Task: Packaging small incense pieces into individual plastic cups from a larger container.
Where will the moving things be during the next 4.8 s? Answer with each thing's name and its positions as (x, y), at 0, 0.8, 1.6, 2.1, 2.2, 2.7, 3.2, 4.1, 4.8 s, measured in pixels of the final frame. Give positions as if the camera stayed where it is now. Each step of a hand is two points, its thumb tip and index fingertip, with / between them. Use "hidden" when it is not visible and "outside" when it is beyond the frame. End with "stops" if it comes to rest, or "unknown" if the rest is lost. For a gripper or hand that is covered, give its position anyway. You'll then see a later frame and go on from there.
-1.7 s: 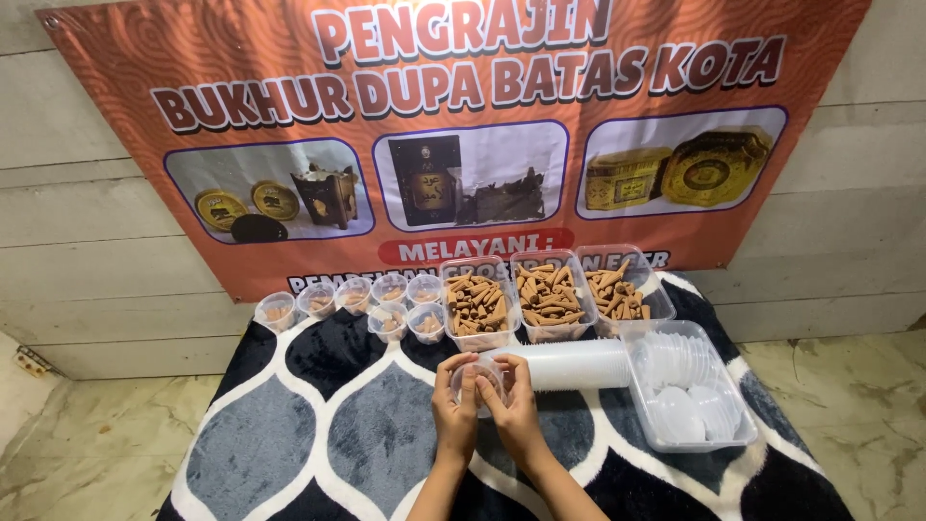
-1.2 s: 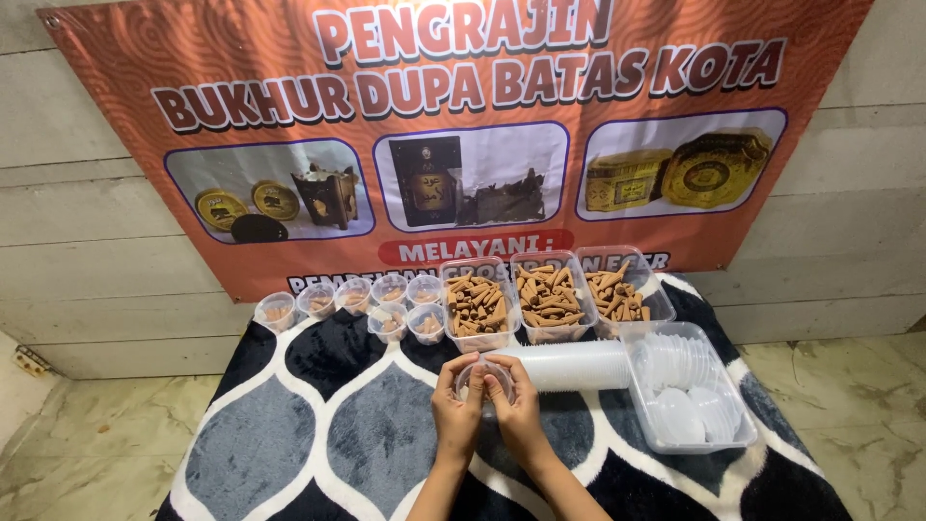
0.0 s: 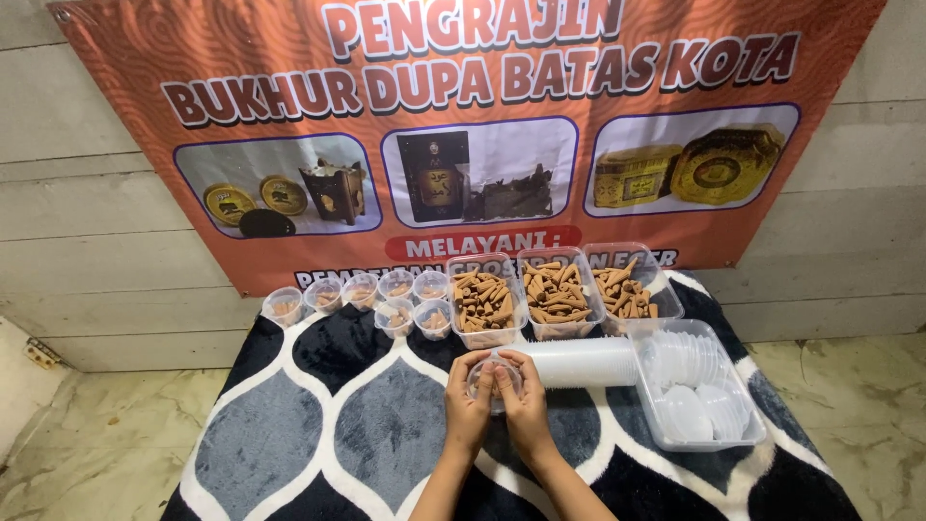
small lidded plastic cup of incense cones: (493, 382) (509, 369) (487, 374) (500, 370) (495, 374) (503, 376) (503, 372) (504, 371) (479, 374)
left hand: (490, 366)/(492, 355) (503, 372)/(493, 354) (480, 364)/(482, 347) (483, 365)/(483, 349) (478, 363)/(481, 347) (493, 367)/(491, 350) (497, 368)/(481, 343) (497, 368)/(491, 352) (471, 360)/(471, 345)
right hand: (497, 370)/(496, 355) (524, 361)/(528, 352) (493, 371)/(492, 350) (514, 358)/(520, 358) (503, 364)/(517, 362) (501, 367)/(507, 348) (505, 364)/(518, 351) (500, 366)/(510, 345) (492, 373)/(506, 373)

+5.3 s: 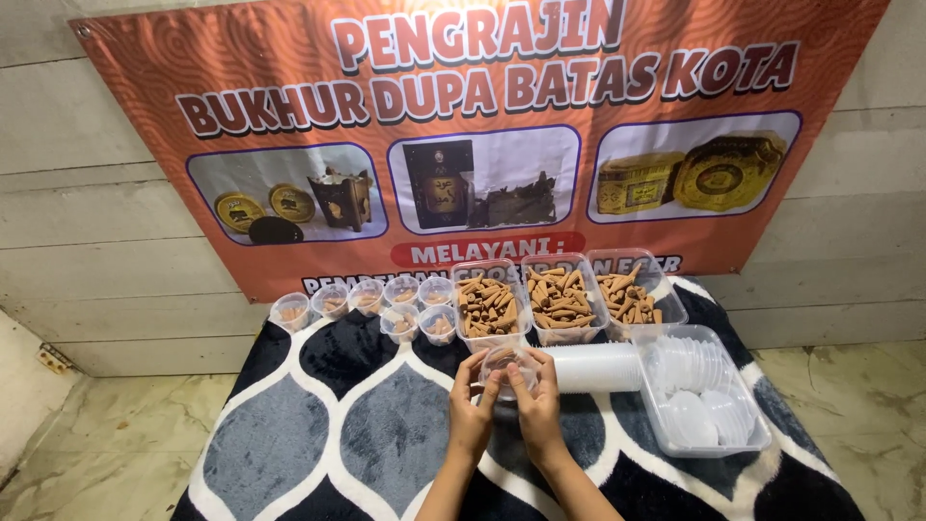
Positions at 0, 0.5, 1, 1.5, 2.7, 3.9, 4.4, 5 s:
small lidded plastic cup of incense cones: (506, 375) (491, 383) (509, 370) (499, 379) (507, 386) (513, 384) (529, 377) (504, 380)
left hand: (499, 373)/(491, 353) (483, 367)/(484, 357) (501, 375)/(489, 357) (485, 368)/(487, 355) (498, 374)/(498, 364) (503, 376)/(499, 357) (512, 381)/(507, 362) (495, 371)/(490, 362)
right hand: (510, 369)/(518, 353) (496, 376)/(504, 358) (516, 365)/(521, 354) (499, 377)/(513, 351) (509, 383)/(514, 362) (513, 381)/(522, 361) (540, 368)/(550, 357) (501, 377)/(505, 355)

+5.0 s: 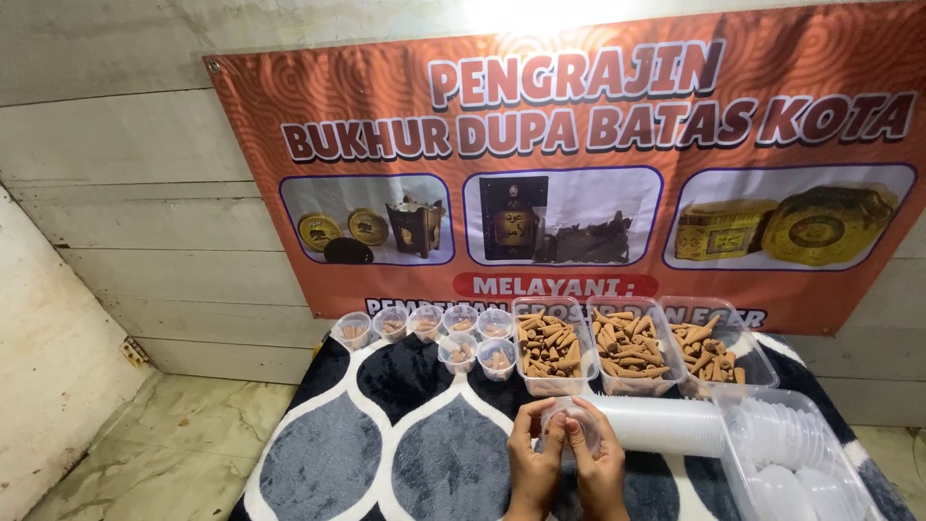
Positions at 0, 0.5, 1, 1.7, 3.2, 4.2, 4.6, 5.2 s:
small lidded plastic cup of incense cones: (570, 427) (586, 421) (510, 402) (418, 391) (424, 353) stops
left hand: (562, 416)/(555, 405) (578, 429)/(563, 406) (496, 391)/(504, 380) (407, 395)/(396, 392) (409, 365)/(408, 361) (394, 375)/(403, 373) (531, 410)/(532, 417) (574, 431)/(577, 400)
right hand: (566, 423)/(570, 399) (595, 413)/(604, 391) (527, 444)/(535, 402) (491, 472)/(484, 447) (421, 416)/(417, 376) (432, 423)/(427, 413) (538, 469)/(539, 467) (592, 439)/(586, 404)

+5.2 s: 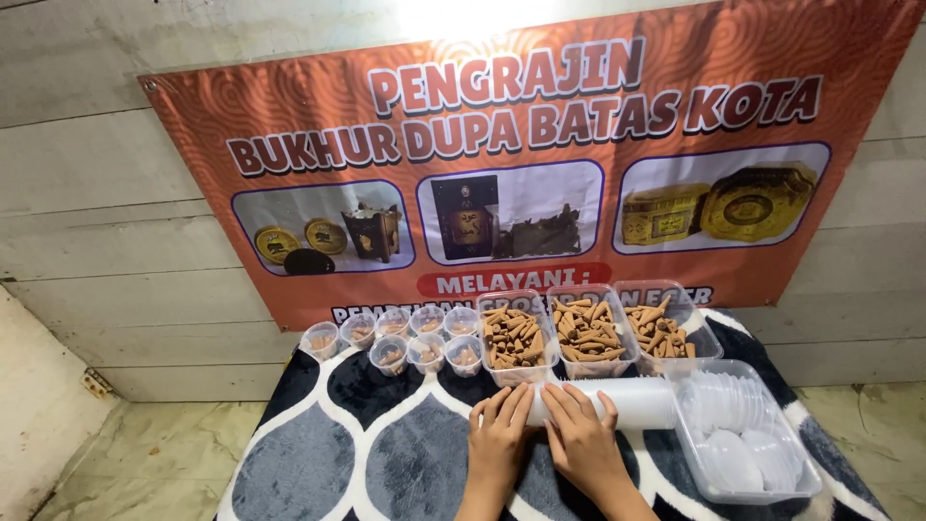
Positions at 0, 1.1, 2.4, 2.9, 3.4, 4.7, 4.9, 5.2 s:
small open clear plastic cup: (527, 405) (487, 416) (498, 413) stops
brown incense cone: hidden hidden hidden hidden (519, 347) (528, 358) (528, 361) (500, 401)
left hand: (530, 419)/(530, 390) (508, 439)/(478, 401) (502, 434)/(485, 388) stops
right hand: (548, 425)/(541, 392) (541, 413)/(543, 402) (502, 351)/(524, 369) (513, 359)/(520, 360) (514, 357)/(523, 366) (528, 380)/(525, 363) (529, 375)/(527, 367) (517, 416)/(507, 414)

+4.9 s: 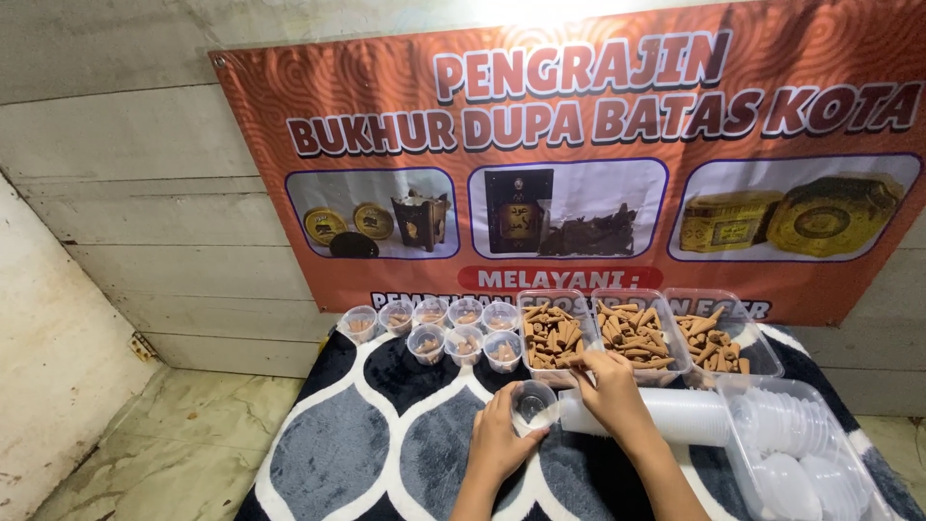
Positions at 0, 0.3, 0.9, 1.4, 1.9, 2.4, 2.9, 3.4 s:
brown incense cone: (570, 360) (540, 398) (534, 407) (530, 413) stops
right hand: (571, 375)/(569, 367) (556, 415)/(547, 412) (537, 412)/(535, 416) (558, 376)/(573, 352) (559, 372)/(575, 371) (560, 373)/(578, 379) (559, 376)/(573, 377) (597, 377)/(575, 363)

